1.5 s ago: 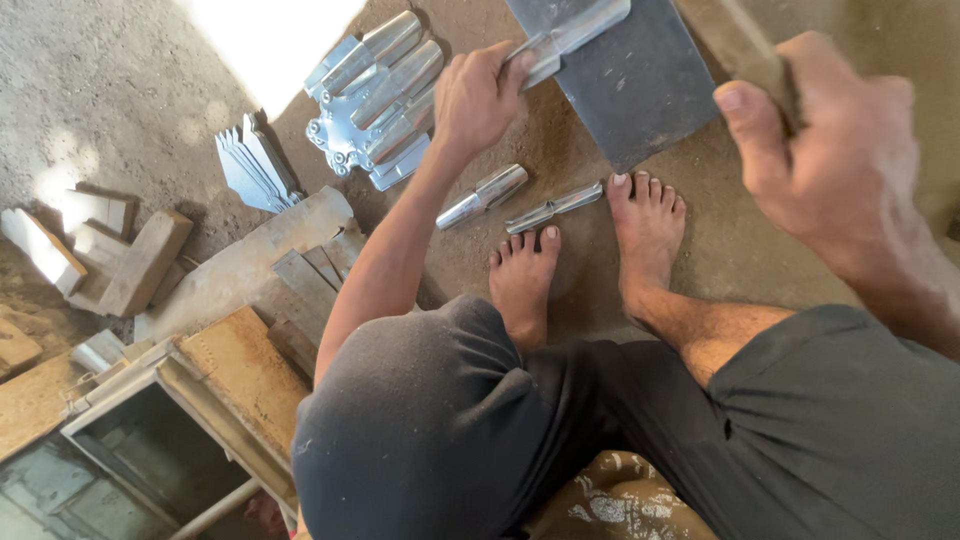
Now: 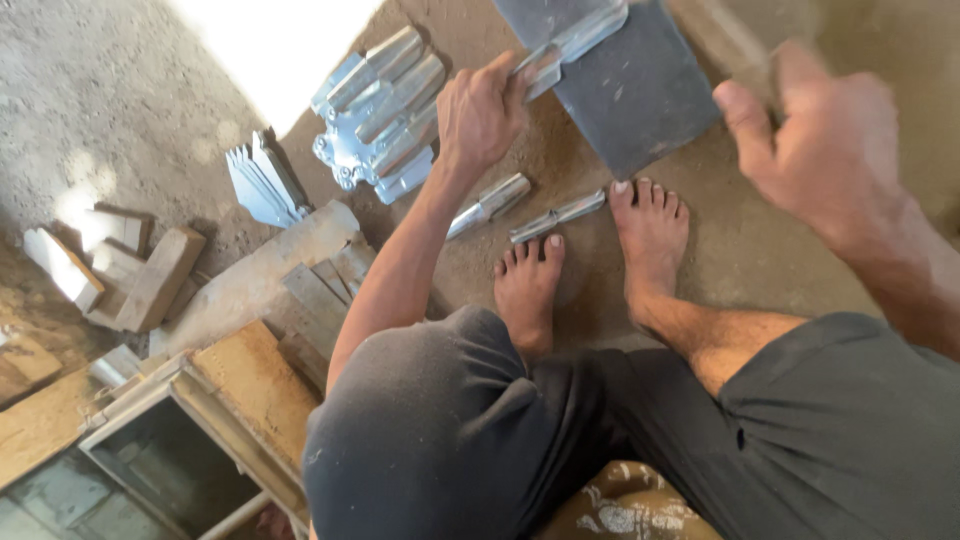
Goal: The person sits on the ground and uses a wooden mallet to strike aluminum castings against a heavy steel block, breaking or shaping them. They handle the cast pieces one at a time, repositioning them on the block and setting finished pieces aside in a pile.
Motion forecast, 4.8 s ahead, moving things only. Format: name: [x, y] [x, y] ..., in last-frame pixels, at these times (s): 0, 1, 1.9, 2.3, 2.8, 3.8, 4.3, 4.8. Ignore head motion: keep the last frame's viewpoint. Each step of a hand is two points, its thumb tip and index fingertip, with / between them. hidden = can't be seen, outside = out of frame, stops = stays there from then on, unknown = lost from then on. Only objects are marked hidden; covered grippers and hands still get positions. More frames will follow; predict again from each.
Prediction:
wooden mallet: [723, 33] [772, 12] outside [580, 23] [586, 28] outside [775, 5] [779, 13]
curved silver metal piece: [567, 48] [582, 58] [537, 54] [538, 60] [542, 66] [544, 67] [535, 52] [583, 41]
left hand: [528, 67]/[513, 83] [524, 55]/outside [556, 69]/[571, 57] [569, 81]/[555, 63] [571, 85]/[574, 75] [560, 85]/[577, 79] [526, 77]/[557, 80] [548, 15]/outside
right hand: [736, 103]/[782, 98] [799, 151]/[798, 180] [678, 117]/[703, 139] [642, 129]/[678, 126] [648, 136]/[683, 125] [737, 116]/[756, 146] [778, 158]/[768, 189] [787, 166]/[775, 195]

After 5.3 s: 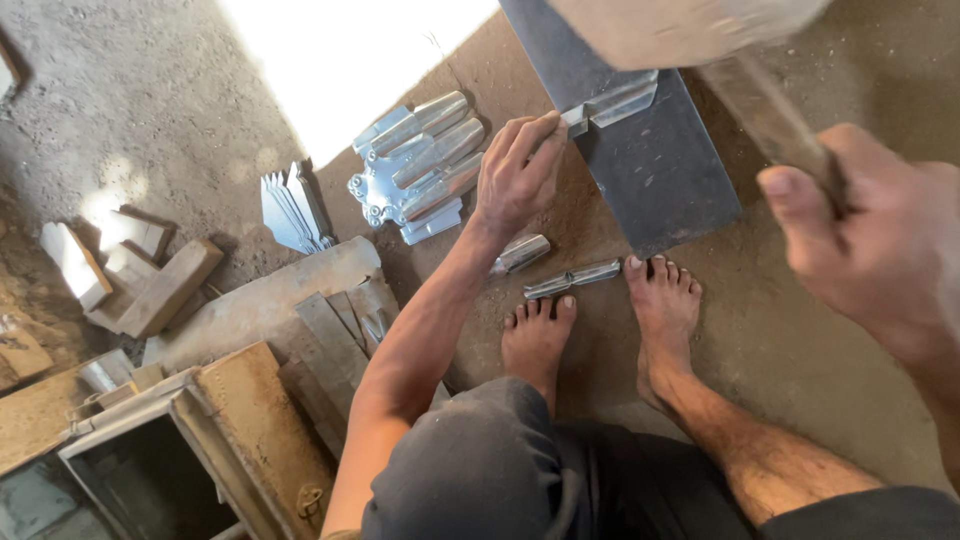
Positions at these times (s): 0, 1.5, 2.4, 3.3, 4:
wooden mallet: [713, 37] [637, 98] [657, 111] [733, 77] [665, 133]
curved silver metal piece: [588, 114] [571, 115] [577, 142] [583, 150] [570, 156]
left hand: [561, 142]/[564, 121] [546, 145]/[548, 125] [557, 169]/[550, 160] [561, 174]/[553, 165] [557, 176]/[560, 158]
right hand: [754, 174]/[792, 197] [721, 204]/[747, 203] [737, 208]/[774, 215] [750, 203]/[784, 222] [742, 246]/[782, 239]

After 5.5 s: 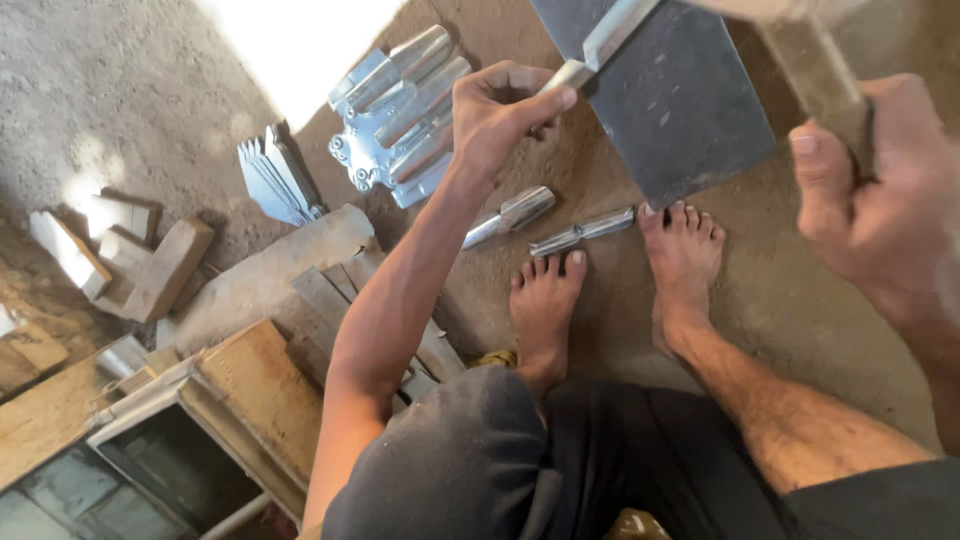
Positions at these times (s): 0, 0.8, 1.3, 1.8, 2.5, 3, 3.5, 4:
wooden mallet: [787, 30] [736, 18] [755, 37] [707, 18] [769, 45] [779, 87] [883, 38] [761, 22]
curved silver metal piece: [588, 63] [588, 67] [580, 68] [580, 73] [556, 108] [568, 204] stops
curved silver metal piece: [507, 218] [507, 218] [507, 218] [507, 218] [507, 218] [522, 210] [574, 100] [612, 51]
left hand: [567, 94]/[557, 86] [557, 104]/[554, 79] [563, 103]/[550, 87] [564, 108]/[549, 94] [531, 146]/[520, 129] [540, 237]/[520, 194] [578, 142]/[558, 85] [591, 77]/[583, 86]
right hand: [775, 129]/[819, 121] [766, 136]/[810, 129] [790, 180]/[818, 167] [754, 147]/[793, 147] [772, 178]/[796, 200] [769, 230]/[760, 259] [847, 206]/[841, 224] [773, 157]/[822, 170]

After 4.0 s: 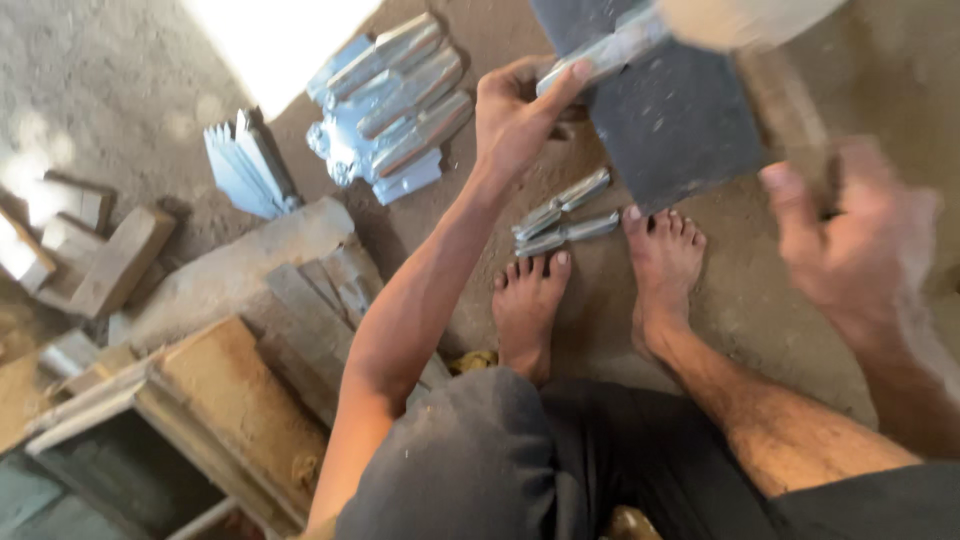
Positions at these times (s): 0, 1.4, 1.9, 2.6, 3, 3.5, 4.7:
wooden mallet: [753, 33] [852, 110] [852, 110] [852, 110] [852, 110] [852, 110] outside
curved silver metal piece: [607, 52] [614, 48] [614, 48] [614, 48] [614, 48] [614, 48] [581, 12]
left hand: [582, 77]/[573, 87] [624, 228]/[618, 222] [586, 210]/[578, 203] outside/[469, 514] [549, 494]/[483, 458] outside/[483, 527] [521, 51]/[532, 24]
right hand: [759, 167]/[803, 181] [612, 218]/[620, 194] [607, 194]/[613, 188] outside outside/[929, 193] outside [768, 34]/[791, 7]

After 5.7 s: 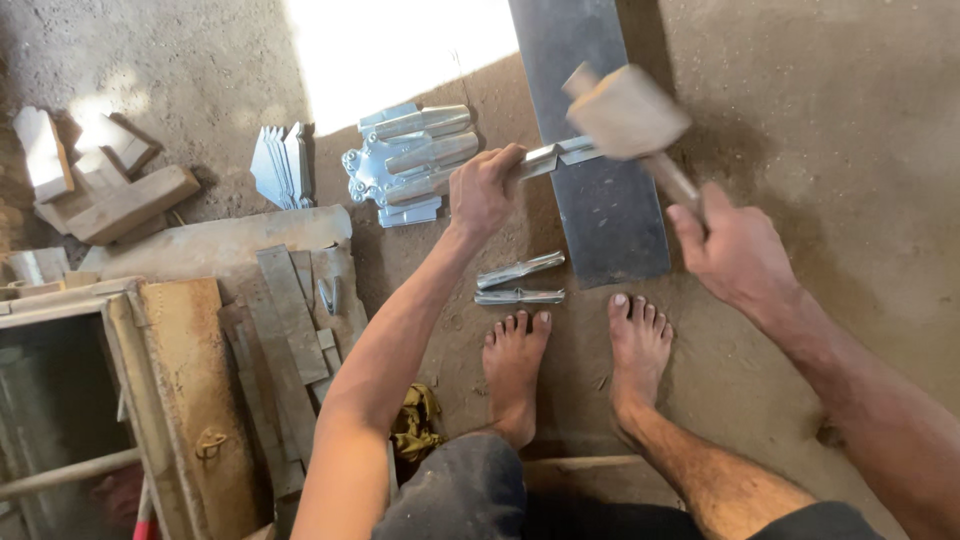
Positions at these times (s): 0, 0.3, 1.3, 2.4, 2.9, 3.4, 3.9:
wooden mallet: [638, 127] [658, 119] [640, 156] [653, 132] [623, 148] [652, 150] [690, 145]
curved silver metal piece: [558, 154] [562, 153] [567, 167] [558, 186] [563, 186] [566, 179] [559, 176]
left hand: [513, 164]/[523, 156] [513, 165]/[526, 152] [541, 193]/[545, 202] [528, 202]/[521, 219] [536, 192]/[533, 208] [528, 181]/[516, 192] [523, 183]/[507, 191]
right hand: [685, 215]/[710, 215] [691, 222]/[709, 228] [677, 238]/[700, 236] [687, 232]/[713, 242] [668, 240]/[697, 254] [671, 234]/[703, 238] [692, 223]/[726, 244]

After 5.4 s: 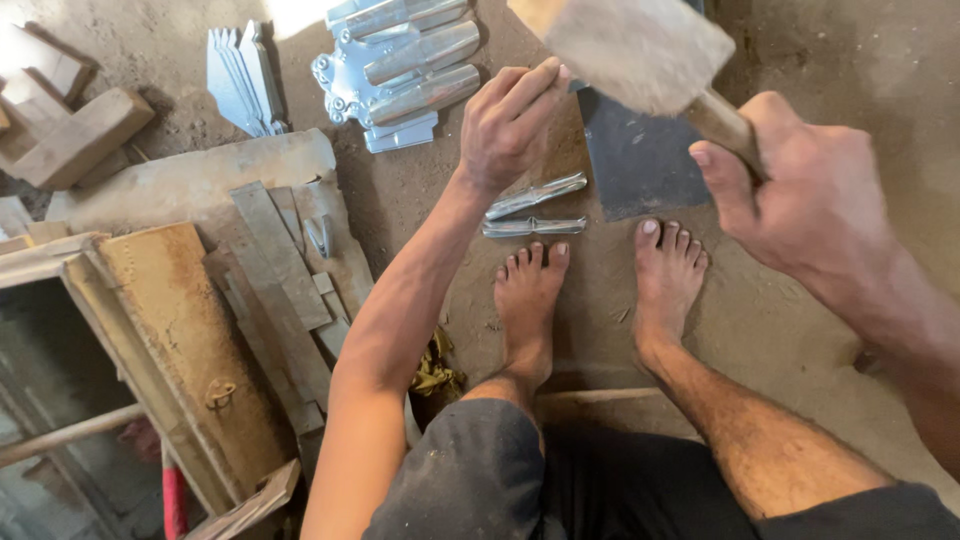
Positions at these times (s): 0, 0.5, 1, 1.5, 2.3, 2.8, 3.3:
wooden mallet: [653, 63] [790, 36] [721, 47] [705, 21] [686, 42] [739, 36] [742, 82]
curved silver metal piece: [574, 81] [590, 65] [574, 70] [589, 64] [595, 78] stops
left hand: [549, 95]/[560, 67] [548, 97]/[557, 66] [532, 104]/[544, 71] [571, 90]/[567, 83] [576, 101]/[569, 94] [570, 107]/[565, 97] [566, 108]/[570, 81]
right hand: [686, 138]/[747, 142] [754, 137]/[803, 158] [735, 142]/[770, 149] [731, 142]/[774, 168] [723, 154]/[765, 167] [747, 154]/[784, 170] [758, 186]/[796, 168]

